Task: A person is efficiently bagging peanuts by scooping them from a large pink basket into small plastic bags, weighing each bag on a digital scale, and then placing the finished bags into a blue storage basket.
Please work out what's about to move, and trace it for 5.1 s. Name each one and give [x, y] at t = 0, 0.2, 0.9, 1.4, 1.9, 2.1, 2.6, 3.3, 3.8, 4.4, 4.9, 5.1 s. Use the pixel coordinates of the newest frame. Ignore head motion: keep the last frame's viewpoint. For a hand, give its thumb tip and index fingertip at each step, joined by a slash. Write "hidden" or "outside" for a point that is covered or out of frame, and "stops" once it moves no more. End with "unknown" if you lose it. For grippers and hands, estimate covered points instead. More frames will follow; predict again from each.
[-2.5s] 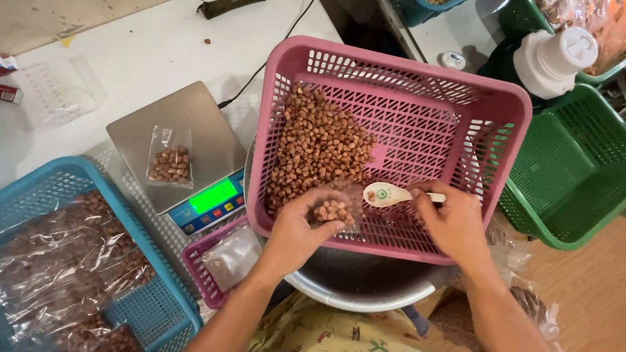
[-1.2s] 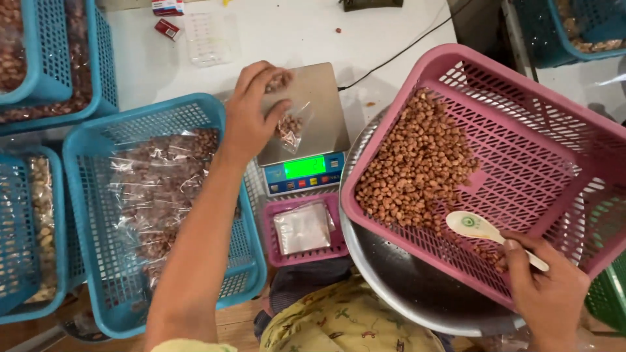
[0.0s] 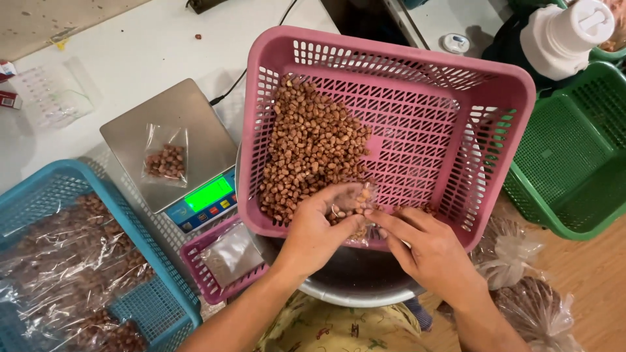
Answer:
white plastic spoon: hidden hidden [387, 215] [391, 208] [360, 211] [383, 196] [373, 191] [395, 185] [378, 180] [418, 179] [408, 184] [425, 171]
small clear bag of peanuts: [354, 209] [356, 215] [345, 233] [163, 141] [151, 169] [151, 169] [151, 169] [151, 169] [151, 169] [151, 169] [41, 149] outside
small clear bag of peanuts: [165, 158] [165, 158] [165, 158] [165, 158] [265, 191] [296, 194] [291, 201] [322, 206] [347, 200] [166, 146] [159, 161] [159, 161]
left hand: [364, 216]/[364, 187] [362, 213]/[372, 191] [345, 203]/[356, 210] [163, 116]/[158, 127] [275, 209]/[237, 148] [311, 211]/[286, 156] [301, 224]/[280, 168] [327, 228]/[321, 177] [349, 221]/[343, 173] [171, 136]/[169, 157] [52, 131]/[13, 123] outside
right hand: [387, 233]/[371, 214] [388, 232]/[370, 212] [395, 223]/[396, 190] [408, 211]/[405, 193] [375, 219]/[367, 199] [398, 204]/[392, 197] [383, 195]/[381, 200] [414, 185]/[405, 181] [409, 195]/[397, 192] [438, 185]/[437, 178] [426, 187]/[422, 180] [448, 176]/[440, 169]

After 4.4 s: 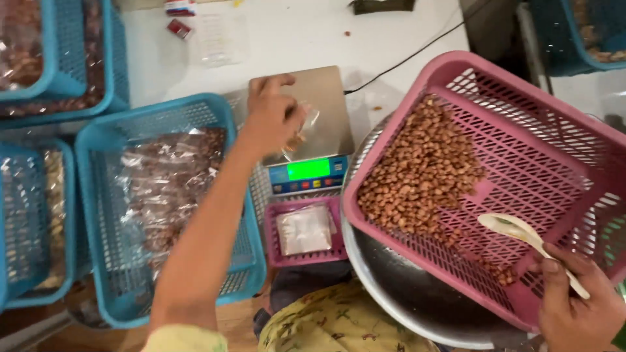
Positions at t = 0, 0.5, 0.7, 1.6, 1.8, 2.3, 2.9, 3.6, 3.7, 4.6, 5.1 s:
white plastic spoon: [528, 240] [506, 240] [510, 235] [500, 235] [488, 227] [515, 259] [441, 218] [465, 226] [466, 229] [473, 238] [470, 232]
small clear bag of peanuts: [293, 139] [237, 86] [150, 124] hidden hidden hidden hidden hidden hidden hidden hidden
small clear bag of peanuts: [297, 117] [283, 128] stops
small clear bag of peanuts: hidden hidden hidden hidden hidden [311, 228] [373, 176] [306, 97] [309, 95] [336, 79] [357, 133]
left hand: [312, 112]/[298, 128] [237, 74]/[221, 57] [162, 120]/[165, 129] [229, 232]/[223, 227] [305, 241]/[298, 233] [297, 243]/[297, 246] [369, 203]/[348, 202] [287, 120]/[288, 111] [322, 104]/[324, 80] [347, 79]/[343, 77] [363, 131]/[364, 124]
right hand: [553, 254]/[551, 247] [528, 250]/[525, 242] [535, 250]/[526, 239] [522, 248]/[521, 241] [510, 242]/[508, 230] [531, 266]/[533, 259] [449, 222]/[440, 215] [489, 232]/[477, 224] [490, 235]/[477, 228] [497, 248]/[484, 238] [497, 241]/[488, 232]

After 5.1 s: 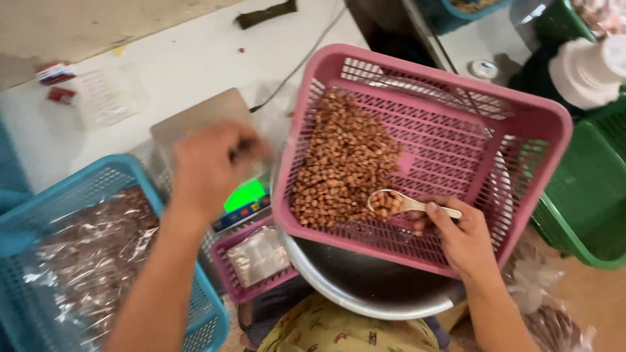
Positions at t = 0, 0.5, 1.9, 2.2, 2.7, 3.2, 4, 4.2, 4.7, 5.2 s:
white plastic spoon: [407, 204] [428, 209] [469, 188] [446, 188] [398, 210] [405, 218] [417, 232] [413, 238] [406, 214] [407, 207]
small clear bag of peanuts: [199, 164] [199, 164] [199, 164] [199, 164] [308, 190] [379, 221] [387, 237] [379, 238] [225, 255] [156, 324]
small clear bag of peanuts: [256, 153] [366, 218] [303, 205] [195, 146] [195, 164] stops
left hand: [265, 147]/[263, 140] [357, 209]/[368, 206] [301, 190]/[300, 195] [203, 123]/[195, 141] [314, 194]/[287, 147] [391, 227]/[387, 190] [387, 214]/[394, 207] [382, 205]/[392, 198] [209, 259]/[222, 250] [149, 326]/[141, 330]
right hand: [430, 205]/[421, 199] [452, 210]/[441, 204] [496, 203]/[490, 196] [466, 198]/[464, 190] [414, 225]/[408, 205] [416, 246]/[398, 224] [409, 237]/[402, 201] [405, 237]/[391, 210] [424, 216]/[424, 191] [424, 210]/[418, 185]

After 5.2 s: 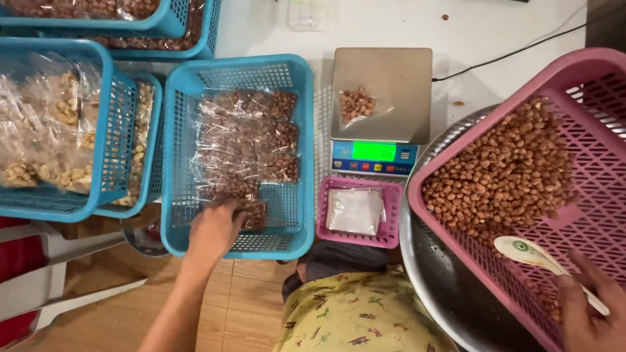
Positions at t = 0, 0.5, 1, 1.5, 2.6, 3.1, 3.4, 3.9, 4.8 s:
white plastic spoon: [544, 262] [574, 265] [567, 297] [513, 225] [614, 263] outside outside [590, 258] hidden
small clear bag of peanuts: [359, 105] [359, 105] [359, 105] [359, 105] [359, 105] [359, 105] [359, 105] [359, 105] [519, 261]
small clear bag of peanuts: hidden hidden [375, 171] [444, 177] [544, 250] [527, 233] [524, 227] [372, 92] [363, 103]
left hand: [247, 212]/[238, 211] [303, 209]/[300, 202] [377, 182]/[359, 186] [429, 188]/[422, 166] [555, 273]/[557, 252] [535, 249]/[545, 226] [533, 214]/[542, 217] [385, 77]/[376, 81] [542, 266]/[563, 227]
right hand: [566, 276]/[575, 250] [599, 283]/[602, 268] [580, 308]/[584, 309] [529, 231]/[522, 220] outside/[615, 286] outside outside [616, 276]/[619, 267] [555, 304]/[549, 273]

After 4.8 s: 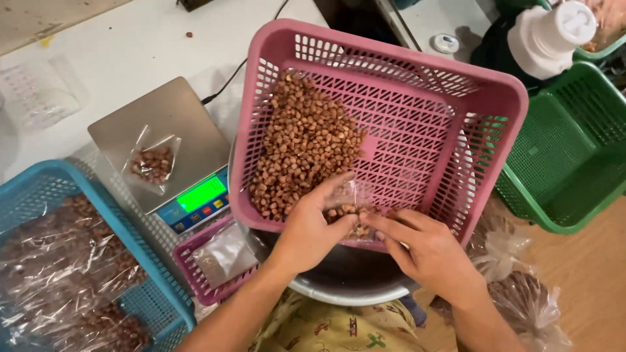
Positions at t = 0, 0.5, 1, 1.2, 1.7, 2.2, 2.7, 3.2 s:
white plastic spoon: hidden hidden hidden hidden [396, 227] [388, 201] [372, 197] [386, 195]
small clear bag of peanuts: [349, 215] [352, 218] [361, 228] [361, 226] [359, 223] [99, 266] [122, 331] [115, 327]
left hand: [355, 214]/[354, 170] [350, 216]/[354, 179] [359, 207]/[370, 197] [359, 206]/[373, 198] [355, 196]/[369, 189] [94, 285]/[113, 288] [128, 332]/[120, 327] [112, 302]/[70, 309]
right hand: [385, 234]/[365, 214] [386, 229]/[365, 215] [386, 230]/[368, 212] [386, 225]/[371, 207] [384, 217]/[369, 195] [405, 202]/[401, 178] [385, 197]/[380, 176] [403, 196]/[402, 177]

